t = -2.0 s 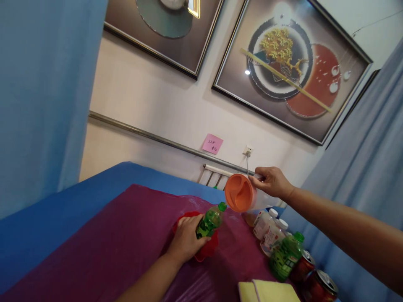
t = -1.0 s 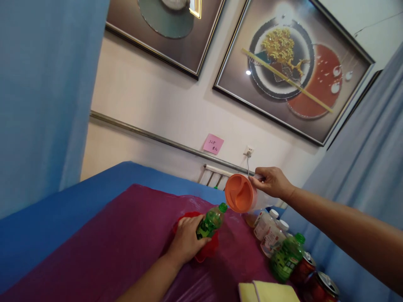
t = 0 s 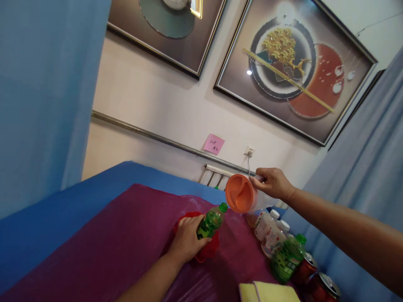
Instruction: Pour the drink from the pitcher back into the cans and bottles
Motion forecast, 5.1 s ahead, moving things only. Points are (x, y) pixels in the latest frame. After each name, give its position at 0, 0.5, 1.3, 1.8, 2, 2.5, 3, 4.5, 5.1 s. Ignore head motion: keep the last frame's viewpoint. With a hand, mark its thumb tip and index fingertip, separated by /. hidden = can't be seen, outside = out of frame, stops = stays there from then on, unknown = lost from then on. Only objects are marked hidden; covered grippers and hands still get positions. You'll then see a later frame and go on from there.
clear plastic pitcher: (259, 194) (258, 195) (258, 194) (257, 194) (258, 195) (256, 196) (259, 197) (247, 213) (264, 209)
orange pitcher lid: (240, 194) (239, 195) (239, 195) (239, 195) (239, 196) (238, 196) (240, 196) (251, 192) (258, 195)
green plastic bottle: (212, 221) (212, 223) (212, 223) (211, 223) (211, 223) (211, 223) (212, 223) (208, 217) (221, 219)
left hand: (208, 241)/(207, 218) (208, 240)/(208, 218) (208, 242)/(207, 218) (208, 242)/(208, 219) (208, 242)/(208, 218) (208, 242)/(208, 218) (208, 242)/(208, 218) (207, 227)/(203, 209) (214, 229)/(206, 210)
right hand: (251, 179)/(264, 184) (250, 179)/(264, 184) (249, 179)/(262, 184) (249, 180)/(262, 184) (249, 181)/(262, 185) (249, 182)/(262, 187) (251, 182)/(263, 186) (265, 203)/(261, 213) (257, 237)/(265, 224)

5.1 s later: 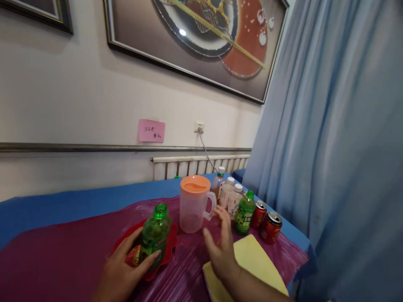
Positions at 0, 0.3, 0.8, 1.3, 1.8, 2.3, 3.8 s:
green plastic bottle: (155, 237) (157, 240) (156, 236) (154, 236) (184, 234) (268, 230) (262, 232)
folded yellow cloth: (249, 269) (249, 269) (242, 284) (219, 290) stops
left hand: (155, 249)/(144, 228) (158, 252)/(147, 229) (157, 248)/(145, 228) (154, 250)/(143, 229) (156, 255)/(150, 225) (140, 238)/(137, 227) (54, 254)/outside
right hand: (206, 229)/(213, 210) (201, 278)/(198, 250) (231, 267)/(225, 266) (179, 267)/(180, 232) (178, 248)/(189, 210) (264, 224)/(275, 213) (193, 239)/(208, 208)

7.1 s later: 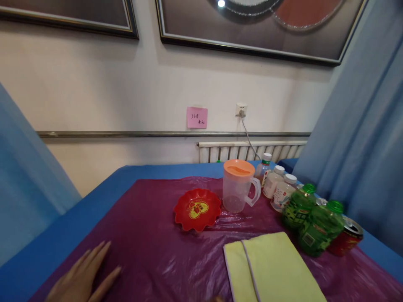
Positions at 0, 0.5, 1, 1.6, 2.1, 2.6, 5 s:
orange pitcher lid: (239, 168) (239, 168) (239, 168) (239, 168) (244, 164) (246, 166) (135, 270)

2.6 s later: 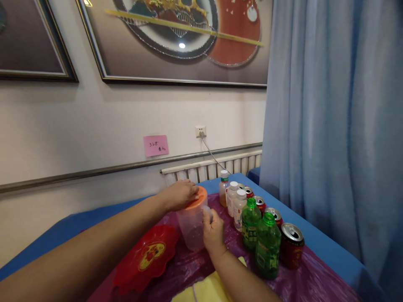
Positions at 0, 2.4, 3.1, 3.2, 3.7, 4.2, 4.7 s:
clear plastic pitcher: (193, 223) (193, 234) (194, 226) (195, 226) (193, 227) (190, 227) (189, 227)
orange pitcher lid: (194, 198) outside outside stops
red scalloped dish: (148, 257) (148, 257) (142, 261) (142, 262) (123, 240) (152, 187) (173, 180)
left hand: (198, 198)/(194, 199) outside unknown
right hand: (205, 211)/(203, 220) (204, 225)/(205, 232) (207, 225)/(209, 219) (207, 225)/(209, 220) (209, 227)/(208, 224) (207, 226)/(204, 224) (206, 225)/(202, 222)

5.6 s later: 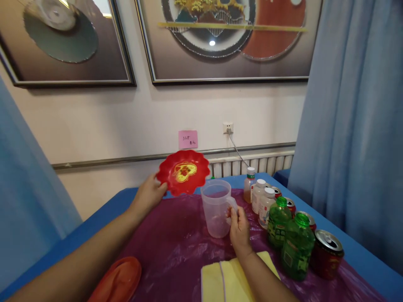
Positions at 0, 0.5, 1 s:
red scalloped dish: (184, 172) (174, 236) (172, 242)
left hand: (166, 184)/(163, 176) (157, 244)/(161, 244) (155, 245)/(152, 243)

